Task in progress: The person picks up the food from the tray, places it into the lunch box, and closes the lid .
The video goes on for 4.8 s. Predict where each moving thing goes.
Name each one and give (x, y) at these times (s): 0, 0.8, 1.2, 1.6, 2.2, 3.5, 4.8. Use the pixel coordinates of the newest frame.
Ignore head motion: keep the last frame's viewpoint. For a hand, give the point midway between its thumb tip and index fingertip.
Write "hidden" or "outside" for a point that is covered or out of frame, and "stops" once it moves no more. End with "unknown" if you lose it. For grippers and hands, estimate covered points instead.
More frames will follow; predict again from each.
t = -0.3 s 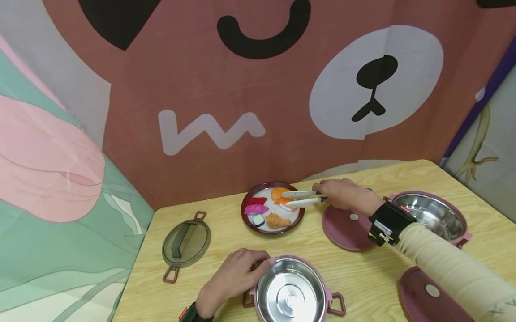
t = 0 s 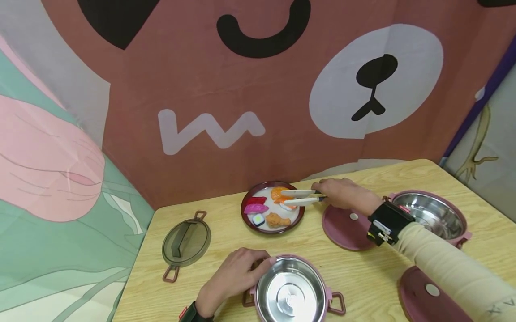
blue and white tongs: (321, 195) (316, 192) (316, 194) (317, 195) (319, 195) (313, 203) (314, 246)
small pink steel lunch box: (291, 292) (291, 292) (289, 292) (286, 287) (284, 285) (279, 277) (279, 277)
orange shrimp sushi toy: (285, 203) (285, 201) (284, 203) (284, 203) (285, 201) (267, 211) (272, 256)
left hand: (276, 265) (275, 265) (273, 264) (269, 260) (266, 258) (261, 253) (258, 253)
right hand: (321, 200) (316, 196) (318, 200) (319, 202) (321, 201) (312, 206) (312, 247)

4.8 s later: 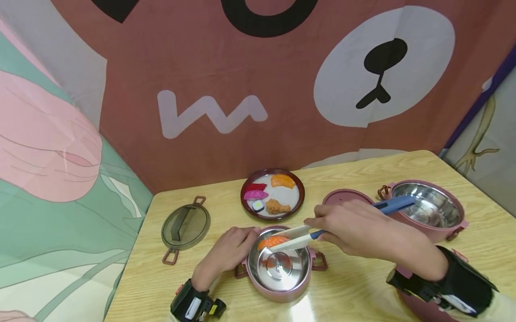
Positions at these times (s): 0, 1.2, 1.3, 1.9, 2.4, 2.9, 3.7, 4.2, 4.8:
blue and white tongs: (316, 233) (306, 239) (307, 239) (317, 219) (317, 203) (315, 201) (309, 203) stops
right hand: (314, 234) (308, 242) (307, 241) (315, 219) (319, 203) (317, 200) (311, 204) stops

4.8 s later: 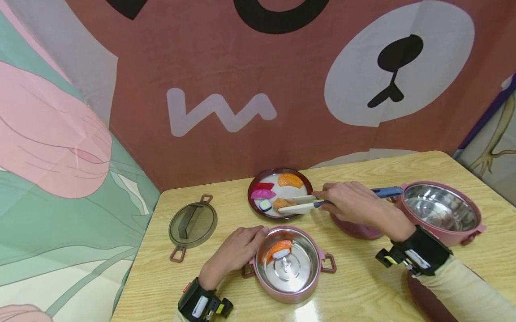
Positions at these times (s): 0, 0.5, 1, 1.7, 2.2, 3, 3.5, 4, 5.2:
blue and white tongs: (318, 203) (320, 201) (323, 199) (324, 199) (322, 204) (323, 211) (327, 216) (329, 224) (331, 242)
toy fried chicken drumstick: (282, 204) (284, 203) (284, 200) (283, 201) (281, 204) (279, 212) (280, 216) (282, 224) (284, 244)
right hand: (320, 205) (322, 203) (325, 200) (327, 201) (325, 204) (324, 208) (328, 213) (328, 223) (329, 240)

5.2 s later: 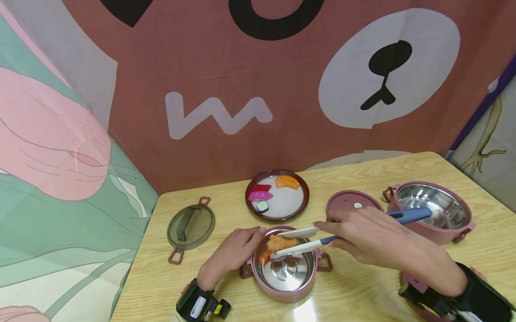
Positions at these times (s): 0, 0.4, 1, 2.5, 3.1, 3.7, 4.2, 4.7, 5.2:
blue and white tongs: (326, 240) (325, 242) (323, 248) (323, 250) (323, 243) (320, 232) (312, 222) (307, 215) (305, 211)
toy fried chicken drumstick: (281, 243) (280, 246) (279, 254) (275, 265) stops
right hand: (325, 238) (324, 241) (322, 246) (322, 250) (322, 244) (319, 231) (310, 220) (305, 215) (304, 211)

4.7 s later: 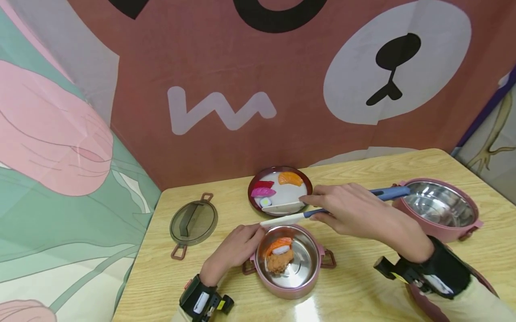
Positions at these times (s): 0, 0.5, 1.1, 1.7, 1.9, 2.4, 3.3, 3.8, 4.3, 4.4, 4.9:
blue and white tongs: (311, 213) (308, 208) (306, 203) (304, 202) (304, 202) (303, 200) (301, 198) (301, 198) (303, 198) stops
right hand: (309, 213) (308, 209) (306, 204) (304, 203) (303, 202) (303, 200) (301, 198) (301, 198) (303, 197) stops

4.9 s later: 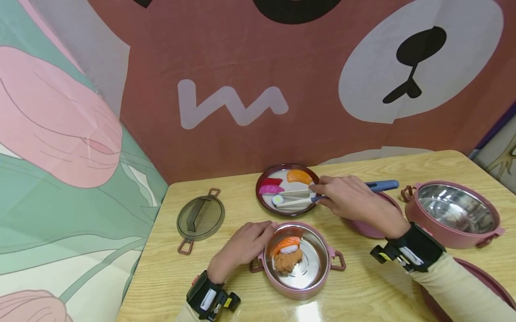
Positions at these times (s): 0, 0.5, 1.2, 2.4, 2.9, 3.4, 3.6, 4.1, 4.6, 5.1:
blue and white tongs: (316, 198) (320, 200) (327, 202) (337, 208) (341, 213) (343, 222) (345, 225) (351, 235) (353, 246) (353, 255)
toy maki roll: (278, 200) (282, 202) (285, 203) (287, 207) (288, 211) (288, 220) (289, 223) (294, 234) (295, 245) (296, 257)
right hand: (316, 198) (321, 199) (327, 201) (336, 205) (340, 211) (342, 220) (344, 223) (348, 233) (351, 245) (353, 253)

